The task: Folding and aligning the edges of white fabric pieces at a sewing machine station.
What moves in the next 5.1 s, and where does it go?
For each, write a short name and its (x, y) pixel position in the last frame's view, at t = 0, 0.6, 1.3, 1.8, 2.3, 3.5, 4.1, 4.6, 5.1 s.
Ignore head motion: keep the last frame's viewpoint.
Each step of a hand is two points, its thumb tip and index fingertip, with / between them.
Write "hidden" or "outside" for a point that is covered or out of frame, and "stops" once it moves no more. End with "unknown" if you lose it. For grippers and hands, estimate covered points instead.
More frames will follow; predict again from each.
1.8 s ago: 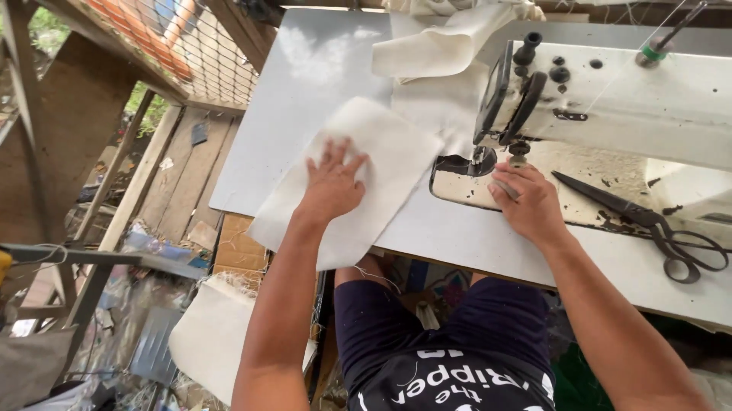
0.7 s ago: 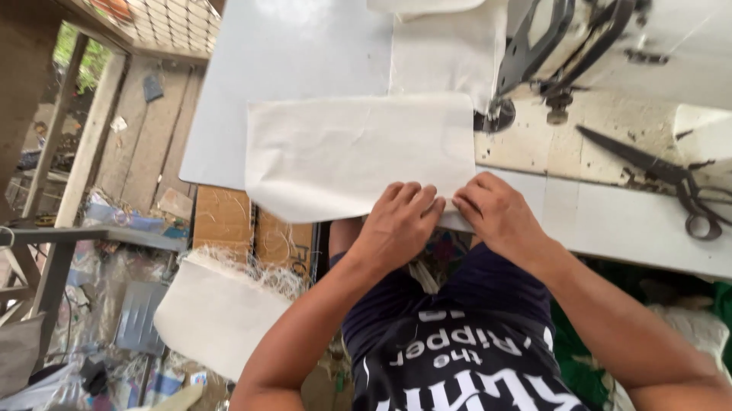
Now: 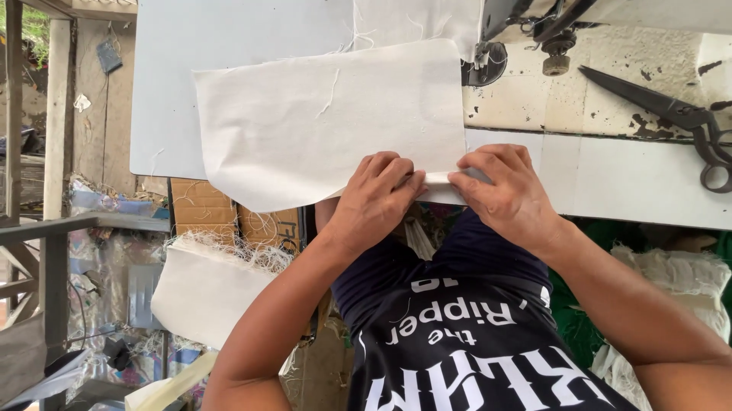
white fabric piece: (332, 120) (343, 104) (339, 108) (342, 110) (344, 159) (410, 137) (417, 139) (365, 106) (341, 108)
left hand: (428, 179)/(416, 180) (396, 184)/(402, 177) (384, 178)/(383, 175) (382, 172)/(380, 170) (404, 193)/(436, 164) (470, 128)/(471, 104) (447, 138)/(434, 113) (338, 146)/(312, 118) (295, 182)/(287, 184)
right hand: (455, 182)/(454, 176) (458, 175)/(460, 179) (460, 174)/(466, 175) (460, 167)/(475, 178) (466, 149)/(478, 158) (484, 95)/(480, 71) (480, 142)/(465, 134) (352, 174)/(350, 172) (338, 171)/(326, 164)

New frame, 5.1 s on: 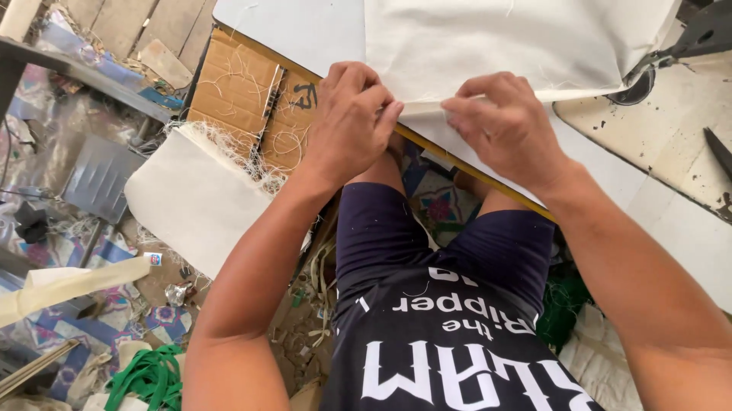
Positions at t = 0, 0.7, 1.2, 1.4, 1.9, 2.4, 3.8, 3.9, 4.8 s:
white fabric piece: (503, 48) (496, 46) (485, 42) (487, 41) (487, 66) (524, 154) (512, 175) (512, 162) (560, 70)
left hand: (401, 106)/(386, 106) (387, 109)/(379, 103) (385, 90)/(366, 101) (383, 88)/(361, 104) (393, 138)/(370, 144) (572, 143)/(584, 135) (509, 176)/(563, 197) (512, 173)/(567, 187) (603, 74)/(615, 73)
right hand: (452, 116)/(448, 101) (439, 104)/(445, 108) (430, 87)/(424, 87) (410, 95)/(405, 93) (408, 149)/(406, 147) (535, 304)/(520, 293) (535, 298)/(522, 295) (536, 282)/(525, 278) (581, 157)/(575, 158)

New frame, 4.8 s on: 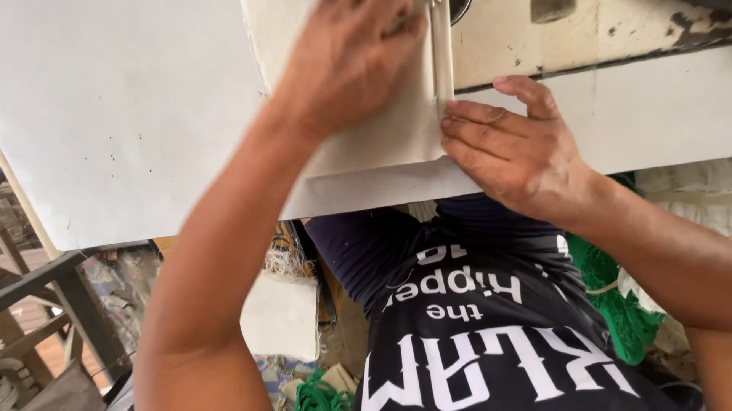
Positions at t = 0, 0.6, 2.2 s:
white fabric piece: (355, 74) (354, 76) outside
left hand: (406, 36)/(419, 23) (415, 146)/(438, 130) (407, 105)/(417, 69)
right hand: (449, 141)/(443, 149) (450, 144)/(450, 149) (429, 138)/(438, 78)

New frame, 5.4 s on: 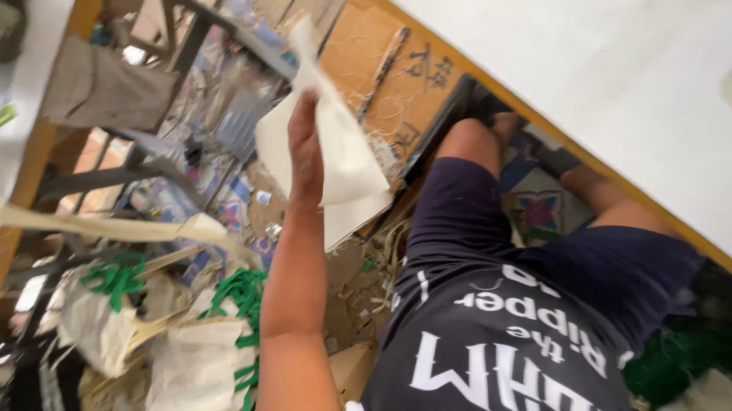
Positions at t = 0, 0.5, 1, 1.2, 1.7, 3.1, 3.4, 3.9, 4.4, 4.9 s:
white fabric piece: (334, 139) (564, 51) (595, 37) (589, 35) (590, 45) (601, 42) (599, 43) (604, 53) (602, 97) (623, 108)
left hand: (327, 109)/(331, 111) (728, 128)/outside (600, 135)/(605, 142) (619, 136)/(649, 127) (616, 146)/(640, 145) (627, 152)/(606, 151) (622, 154)/(595, 152) (614, 155)/(588, 155) (641, 182)/(624, 170) (652, 180)/(690, 156)

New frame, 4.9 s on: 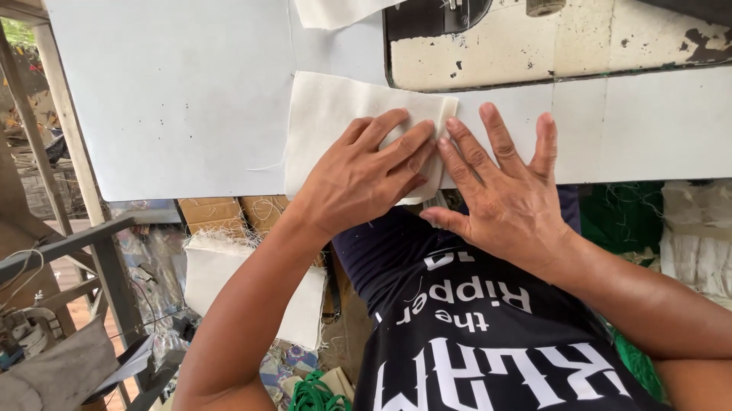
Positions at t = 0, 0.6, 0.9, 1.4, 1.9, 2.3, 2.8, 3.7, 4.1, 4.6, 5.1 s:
white fabric piece: (360, 143) (375, 129) (374, 117) (375, 115) (315, 102) (293, 118) (275, 117) (264, 131) (269, 132) (277, 127) (275, 128)
left hand: (428, 174)/(431, 142) (448, 85)/(454, 54) (445, 76)/(449, 50) (438, 76)/(439, 41) unknown
right hand: (416, 214)/(438, 133) (441, 125)/(461, 46) (440, 115)/(467, 41) (446, 96)/(464, 28) (354, 140)/(332, 120) (349, 164)/(329, 152) (334, 170)/(342, 131) (296, 256)/(276, 258) (336, 185)/(318, 184) (324, 178)/(315, 189) (331, 189)/(330, 187)

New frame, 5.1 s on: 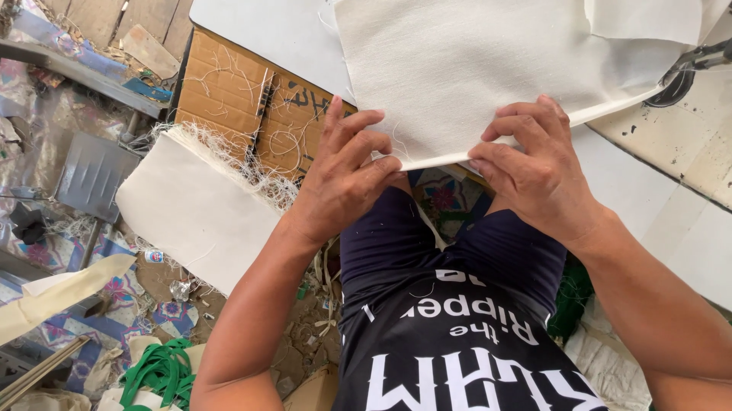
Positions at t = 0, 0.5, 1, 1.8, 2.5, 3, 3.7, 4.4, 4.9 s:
white fabric piece: (486, 69) (487, 74) (490, 94) (543, 181) (540, 179) (527, 193) (554, 131) (586, 80) (587, 49)
left hand: (406, 165)/(394, 166) (405, 158)/(392, 173) (411, 186)/(380, 189) (582, 195)/(591, 184) (548, 251)/(573, 229) (538, 197)/(575, 211) (572, 164)/(615, 156) unknown
right hand: (471, 158)/(476, 156) (470, 143)/(476, 147) (437, 181)/(433, 178) (553, 329)/(540, 316) (543, 322)/(525, 308) (556, 337)/(542, 317) (582, 263)/(566, 251) (616, 147)/(617, 147) (601, 165)/(626, 130)

